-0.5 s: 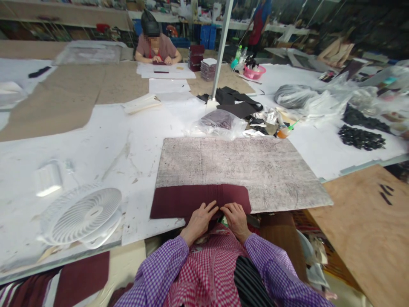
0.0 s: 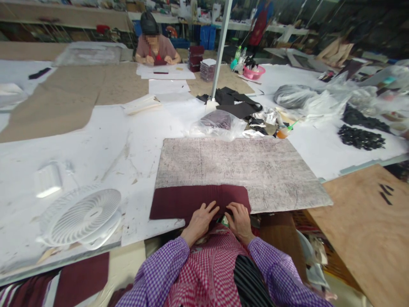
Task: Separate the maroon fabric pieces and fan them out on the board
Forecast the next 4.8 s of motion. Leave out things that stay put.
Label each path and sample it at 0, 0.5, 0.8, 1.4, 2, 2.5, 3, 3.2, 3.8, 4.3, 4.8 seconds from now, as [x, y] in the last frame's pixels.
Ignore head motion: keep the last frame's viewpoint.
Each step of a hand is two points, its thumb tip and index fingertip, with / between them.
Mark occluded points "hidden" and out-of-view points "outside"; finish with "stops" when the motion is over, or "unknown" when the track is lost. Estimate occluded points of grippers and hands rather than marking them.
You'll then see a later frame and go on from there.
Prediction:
maroon fabric stack: [233, 199] [234, 199] [234, 199] [234, 199] [235, 197] [244, 208] stops
maroon fabric stack: hidden hidden hidden hidden [194, 236] [190, 231] [221, 205] [225, 201] [246, 200] [239, 223] [233, 232]
left hand: [206, 218]/[220, 207] [206, 218]/[221, 205] [208, 216]/[222, 205] [210, 217]/[224, 206] [189, 225]/[198, 219] [190, 214]/[192, 210] [219, 189]/[218, 189] [222, 180]/[222, 180] [247, 176]/[247, 163] [200, 184]/[242, 183] [176, 188]/[229, 186]
right hand: [226, 213]/[226, 207] [225, 212]/[224, 208] [225, 211]/[223, 210] [227, 213]/[225, 210] [215, 197]/[217, 184] [202, 196]/[201, 182] [235, 197]/[237, 186] [244, 192]/[240, 186] [266, 188]/[269, 164] [262, 203]/[254, 197] [270, 213]/[270, 217]

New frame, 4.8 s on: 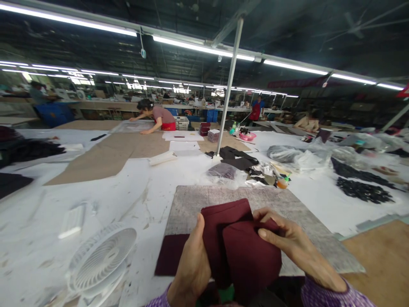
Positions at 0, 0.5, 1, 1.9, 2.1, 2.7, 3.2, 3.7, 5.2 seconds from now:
maroon fabric stack: [238, 243] [231, 242] [231, 243] [227, 236] [227, 235] [224, 240] [226, 244] [220, 228] [215, 228]
left hand: [204, 211]/[233, 211] [201, 214]/[226, 212] [203, 213]/[230, 214] [223, 226]/[224, 211] [223, 226]/[222, 209] [221, 226]/[226, 217] [226, 234]/[230, 221] [212, 219]/[214, 210] [197, 214]/[205, 205]
right hand: [258, 230]/[261, 237] [243, 230]/[245, 235] [239, 225]/[237, 227] [240, 217]/[240, 215] [238, 215]/[243, 218] [235, 225]/[233, 212] [230, 230]/[229, 223] [234, 227]/[224, 224] [226, 219]/[225, 221]

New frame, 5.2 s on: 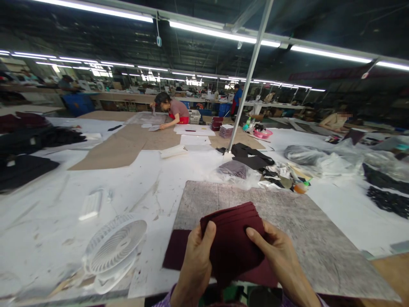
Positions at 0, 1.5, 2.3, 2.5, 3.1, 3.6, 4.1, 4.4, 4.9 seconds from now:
maroon fabric stack: [233, 239] [239, 240] [263, 260] stops
left hand: [214, 221]/[221, 211] [230, 230]/[225, 215] [238, 258]/[245, 256] [237, 264]/[247, 262] [238, 263]/[247, 261] [241, 267]/[253, 263] stops
right hand: [246, 230]/[243, 231] [253, 228]/[250, 228] [257, 242]/[258, 243] [256, 242]/[257, 241] [257, 244]/[257, 242] [256, 243]/[256, 240] [254, 261]/[254, 254] [255, 264]/[254, 255] [263, 264]/[262, 256]

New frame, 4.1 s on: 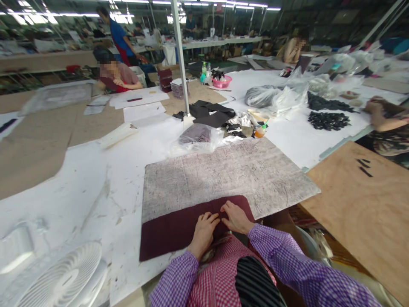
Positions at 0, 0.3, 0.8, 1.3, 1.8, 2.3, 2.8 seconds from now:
left hand: [212, 227]/[222, 220] [211, 228]/[221, 220] [211, 229]/[222, 219] [211, 230]/[224, 218] [214, 226]/[223, 211] [222, 222]/[225, 204] [225, 222]/[232, 210]
right hand: [223, 217]/[223, 211] [224, 219]/[223, 213] [231, 216]/[230, 209] [235, 214]/[229, 208] [227, 208]/[222, 201] [227, 206]/[226, 192] [229, 208]/[227, 195]

